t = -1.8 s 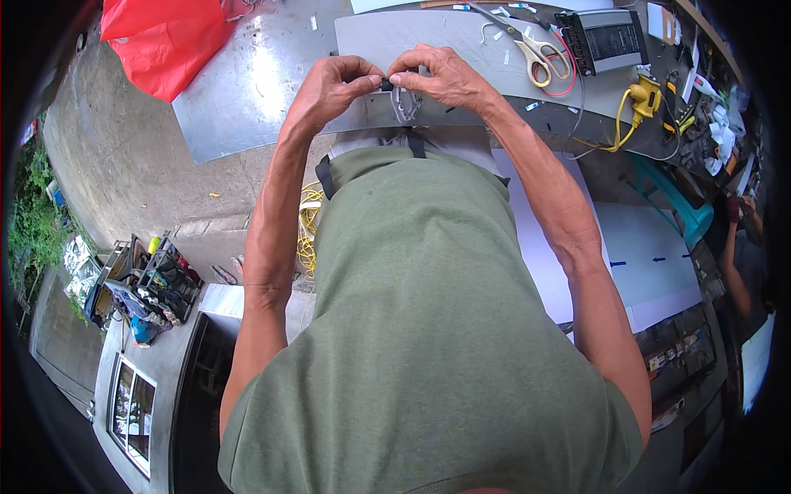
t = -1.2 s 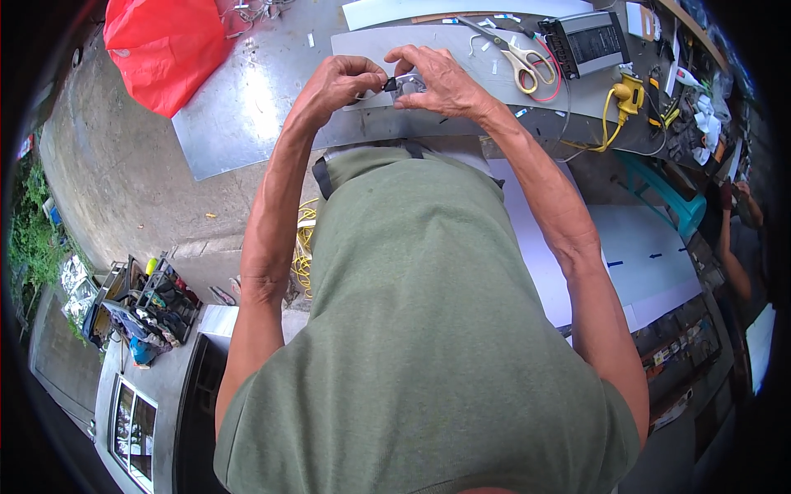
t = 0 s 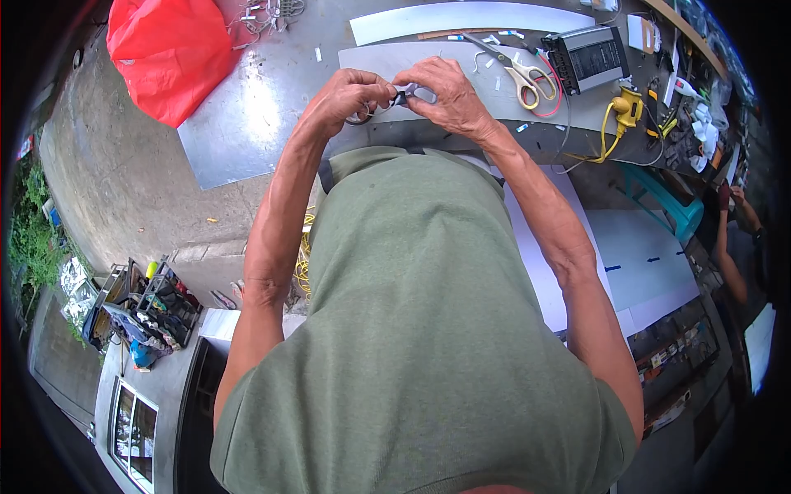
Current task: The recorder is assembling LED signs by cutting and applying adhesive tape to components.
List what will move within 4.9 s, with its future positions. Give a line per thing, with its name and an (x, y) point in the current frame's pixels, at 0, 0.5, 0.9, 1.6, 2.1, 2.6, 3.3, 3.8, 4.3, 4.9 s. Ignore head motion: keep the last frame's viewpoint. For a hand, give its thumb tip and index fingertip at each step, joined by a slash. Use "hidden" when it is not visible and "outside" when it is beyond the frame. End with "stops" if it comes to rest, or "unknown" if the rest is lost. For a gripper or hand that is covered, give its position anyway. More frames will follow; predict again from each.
white LED sign letter with wire: (420, 95) (418, 105) (417, 113) (433, 123) (425, 99) (433, 102) hidden hidden (425, 119) (419, 104)
left hand: (391, 92)/(393, 97) (390, 95)/(392, 94) (388, 103)/(391, 95) (410, 108)/(404, 103) (400, 91)/(399, 98) (399, 107)/(392, 104) (395, 102)/(389, 100) (394, 99)/(392, 93) (392, 100)/(388, 102) (395, 94)/(392, 105)
right hand: (409, 102)/(398, 85) (404, 99)/(400, 90) (406, 105)/(405, 98) (416, 110)/(421, 101) (408, 103)/(410, 82) (409, 99)/(408, 91) (408, 103)/(408, 99) (405, 95)/(412, 89) (408, 106)/(406, 99) (408, 107)/(400, 96)

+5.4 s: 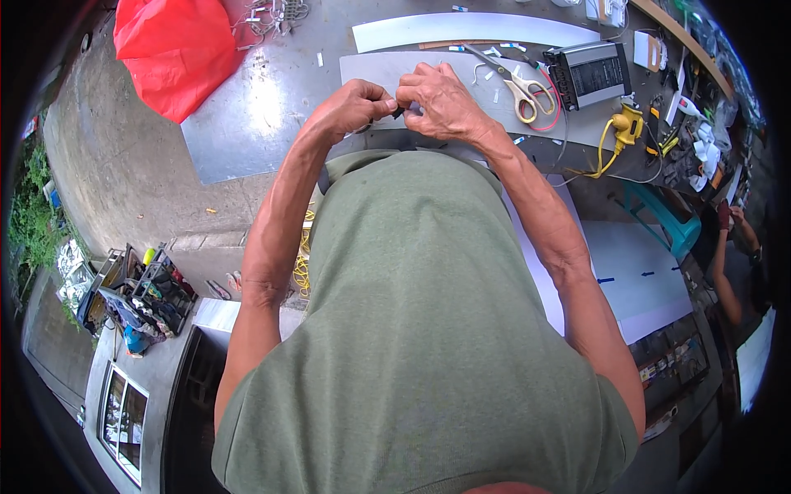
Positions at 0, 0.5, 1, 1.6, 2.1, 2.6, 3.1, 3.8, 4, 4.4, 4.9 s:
white LED sign letter with wire: (415, 110) (416, 106) (420, 116) (425, 127) (426, 130) (432, 132) (418, 128) (423, 134) (423, 139) (425, 137) (424, 126)
left hand: (398, 105)/(391, 116) (400, 103)/(388, 114) (396, 98)/(391, 110) (394, 104)/(392, 104) (398, 108)/(394, 106) (404, 106)/(400, 111) (397, 96)/(395, 106) (393, 106)/(389, 105) (395, 104)/(390, 99) (401, 106)/(398, 99) (393, 101)/(390, 101)
right hand: (412, 113)/(410, 109) (411, 114)/(399, 94) (405, 116)/(404, 99) (408, 114)/(406, 103) (407, 111)/(413, 109) (413, 115)/(416, 102) (407, 108)/(410, 98) (411, 107)/(409, 100) (409, 108)/(408, 102) (411, 108)/(415, 99) (415, 106)/(412, 95)

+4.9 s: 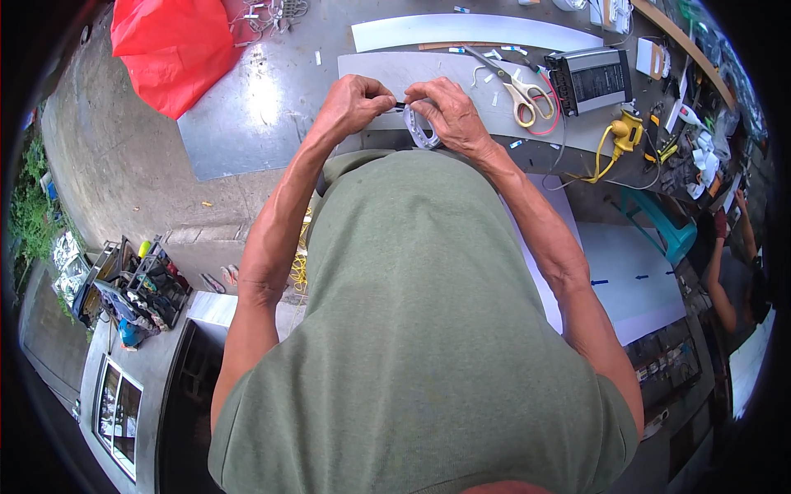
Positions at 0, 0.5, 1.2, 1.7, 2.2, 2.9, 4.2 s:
left hand: (391, 101)/(388, 101) (392, 103)/(391, 108) (396, 112)/(395, 117) (399, 109)/(396, 115) (398, 117)/(395, 122) (401, 108)/(397, 114) (400, 109)/(401, 116)
right hand: (413, 107)/(410, 96) (402, 117)/(399, 102) (410, 120)/(398, 105) (410, 118)/(408, 106) (411, 126)/(407, 114) (410, 120)/(410, 109) (412, 118)/(413, 108)

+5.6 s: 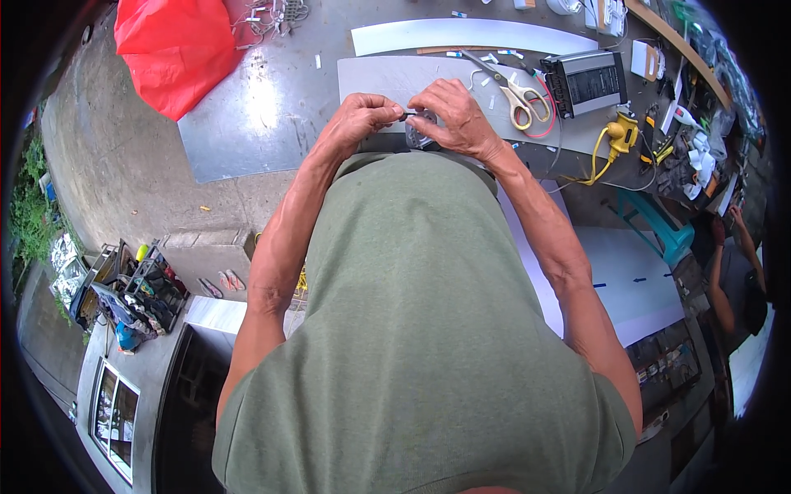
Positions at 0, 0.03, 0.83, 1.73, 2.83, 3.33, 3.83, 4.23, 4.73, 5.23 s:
white LED sign letter with wire: (420, 132) (420, 132) (422, 127) (417, 133) (419, 134) (430, 119) (433, 112) (422, 123) (427, 140) (436, 143)
left hand: (401, 111)/(401, 116) (400, 111)/(401, 116) (404, 104)/(403, 108) (406, 113)/(408, 101) (402, 109)/(401, 104) (411, 107)/(412, 96) (373, 80)/(369, 68) (325, 103)/(329, 102) (412, 79)/(408, 59) (479, 66)/(481, 63)
right hand: (413, 118)/(419, 111) (411, 120)/(418, 112) (417, 104)/(419, 97) (419, 113)/(423, 107) (410, 115)/(415, 108) (425, 90)/(428, 90) (451, 83)/(453, 83) (412, 81)/(412, 66) (415, 80)/(413, 73) (498, 88)/(502, 72)

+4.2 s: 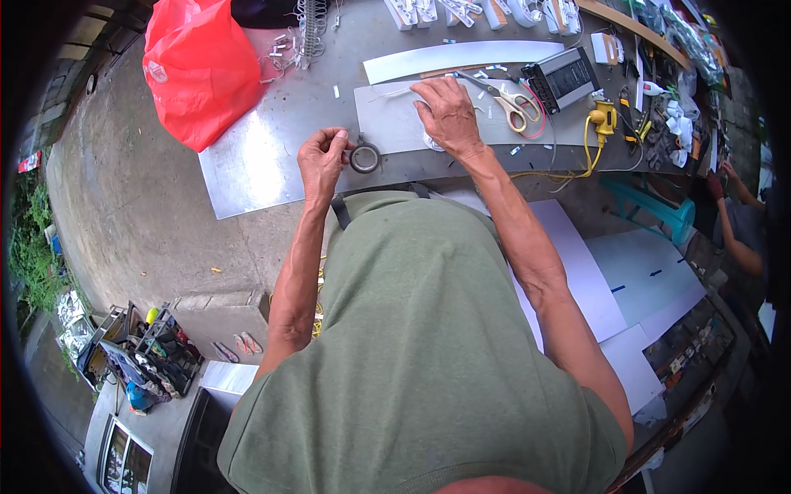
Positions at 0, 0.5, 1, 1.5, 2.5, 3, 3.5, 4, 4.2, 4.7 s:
white LED sign letter with wire: (433, 140) (438, 155) (448, 154) (451, 152) (451, 153) (448, 157) (447, 151) (448, 155) stops
left hand: (343, 132)/(346, 133) (419, 99)/(411, 87) (472, 80)/(473, 79) (488, 94)/(485, 101) (481, 99)/(477, 101) (489, 111)/(482, 112) (475, 100)/(468, 101) (486, 112)/(480, 111) (488, 110)/(486, 110) (490, 126)/(489, 128)
right hand: (418, 103)/(417, 90) (421, 101)/(418, 97) (491, 96)/(491, 82) (501, 98)/(497, 93) (500, 116)/(504, 100) (494, 117)/(500, 114) (501, 116)/(504, 108) (496, 116)/(500, 117) (502, 121)/(502, 131) (502, 124)/(502, 117)

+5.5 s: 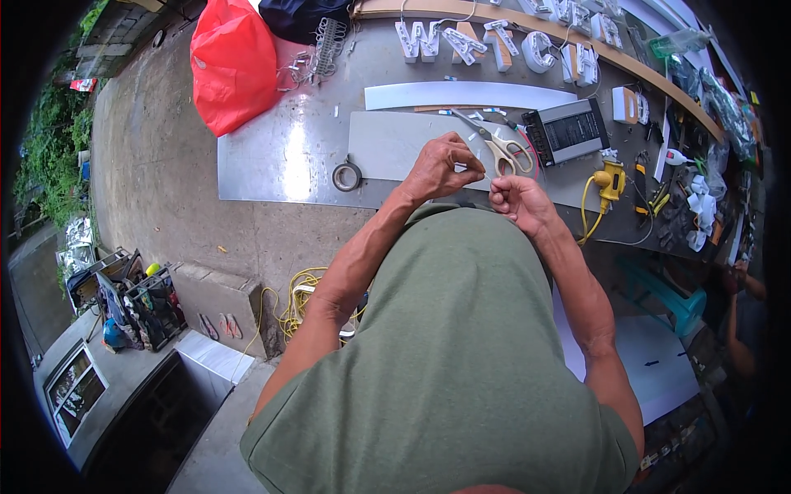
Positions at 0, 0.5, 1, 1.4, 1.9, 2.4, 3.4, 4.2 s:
red and black power supply test leads: (529, 143) (529, 143) (529, 143) (529, 143) (525, 134) (517, 127) (502, 137) (499, 138)
left hand: (477, 179)/(481, 172) (479, 178)/(477, 171) (474, 181)/(480, 174) (467, 162)/(468, 156) (445, 131)/(445, 130) (444, 130)/(446, 131) (450, 129)/(450, 129) (455, 135)/(452, 133)
right hand: (497, 180)/(495, 188) (494, 176)/(487, 167) (488, 173)/(493, 174) (505, 172)/(503, 178) (525, 141)/(525, 134) (515, 131)/(516, 129) (492, 140)/(494, 128) (489, 143)/(490, 131)

